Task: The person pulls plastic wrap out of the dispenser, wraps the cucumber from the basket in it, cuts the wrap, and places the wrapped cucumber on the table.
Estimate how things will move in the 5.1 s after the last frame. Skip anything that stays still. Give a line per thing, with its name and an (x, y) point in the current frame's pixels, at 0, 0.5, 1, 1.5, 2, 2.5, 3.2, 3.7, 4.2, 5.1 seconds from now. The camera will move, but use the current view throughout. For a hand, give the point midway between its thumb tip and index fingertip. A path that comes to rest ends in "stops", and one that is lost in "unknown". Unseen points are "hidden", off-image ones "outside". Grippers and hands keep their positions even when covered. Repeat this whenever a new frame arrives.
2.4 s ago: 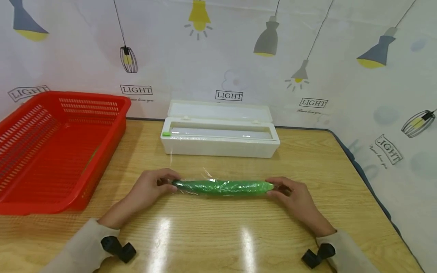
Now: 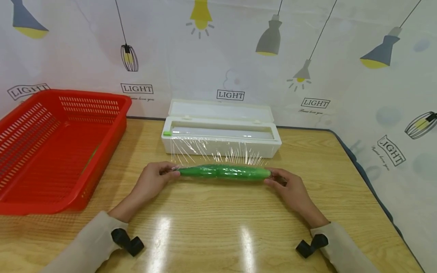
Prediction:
green cucumber: (225, 171) (224, 169) (223, 165) (223, 163) (223, 161) (222, 163) (223, 163) (220, 165) stops
left hand: (183, 169) (182, 167) (183, 167) (182, 161) (183, 160) (183, 162) (181, 161) (170, 139) (178, 130) (176, 133)
right hand: (264, 173) (265, 171) (265, 169) (265, 168) (266, 166) (264, 166) (265, 166) (272, 159) (239, 143) (175, 131)

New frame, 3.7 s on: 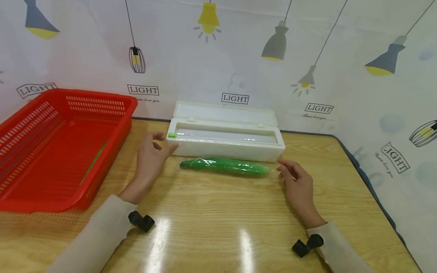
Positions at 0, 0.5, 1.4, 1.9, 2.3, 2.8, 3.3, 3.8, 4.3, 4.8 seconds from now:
small green cutter slider: (172, 135) (172, 135) (172, 135) (172, 135) (173, 135) (175, 135) (176, 136) (179, 136) (183, 137) (187, 137)
left hand: (175, 140) (183, 132) stops
right hand: (276, 162) (244, 146) (180, 133) (173, 135) (176, 134) (178, 133) (180, 134) (181, 134) (185, 135) (189, 135)

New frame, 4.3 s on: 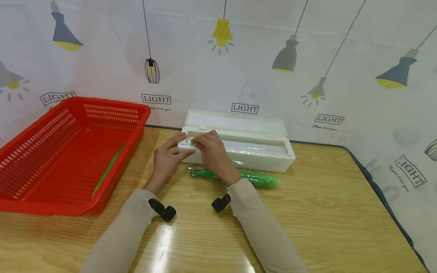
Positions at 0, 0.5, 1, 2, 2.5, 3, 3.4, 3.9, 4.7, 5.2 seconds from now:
small green cutter slider: (193, 144) (198, 144) (202, 145) (213, 145) (219, 146) (227, 147) (231, 148) (235, 147) (241, 149) (249, 149)
right hand: (195, 142) (200, 142) (204, 143) (214, 144) (219, 145) (227, 146) (231, 147) (234, 147) (240, 147) (248, 148)

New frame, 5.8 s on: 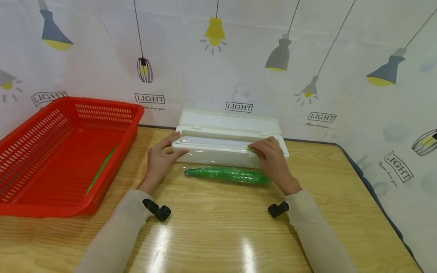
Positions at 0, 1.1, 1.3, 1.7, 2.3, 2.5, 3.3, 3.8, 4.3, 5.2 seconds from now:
small green cutter slider: (251, 149) (257, 150) (259, 149) (260, 149) (263, 150) (265, 150) (273, 151) (276, 151) stops
right hand: (250, 148) (257, 148) (258, 148) (260, 149) (263, 149) (265, 149) (272, 150) (275, 150) stops

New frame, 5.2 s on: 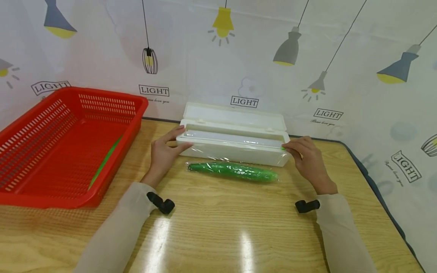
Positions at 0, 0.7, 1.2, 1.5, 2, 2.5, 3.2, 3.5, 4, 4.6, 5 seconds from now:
green cucumber: (233, 171) (233, 171) (233, 171) (233, 171) (233, 171) (233, 170) (233, 171) (233, 172) (231, 180) (227, 196) (227, 197)
clear plastic wrap sheet: (232, 159) (232, 159) (232, 159) (232, 159) (232, 159) (233, 159) (233, 159) (233, 161) (231, 168) (226, 185) (226, 186)
left hand: (190, 135) (190, 135) (191, 135) (191, 134) (191, 134) (191, 134) (191, 134) (192, 134) (189, 138) (183, 150) (179, 161)
right hand: (283, 147) (284, 147) (300, 142) (293, 148) (275, 174) (272, 175) (270, 174) (270, 177) (270, 183) (271, 194) (271, 195)

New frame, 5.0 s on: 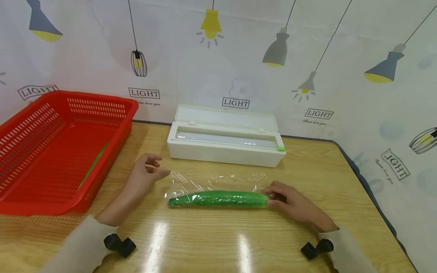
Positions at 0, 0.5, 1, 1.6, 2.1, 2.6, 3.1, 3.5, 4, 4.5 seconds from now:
clear plastic wrap sheet: (218, 187) (219, 187) (218, 185) (218, 188) (219, 190) (218, 192) (219, 194) (219, 194) (219, 197) (219, 199)
left hand: (169, 163) (174, 197) (177, 196) (178, 196) (178, 198) (177, 198) (178, 198) stops

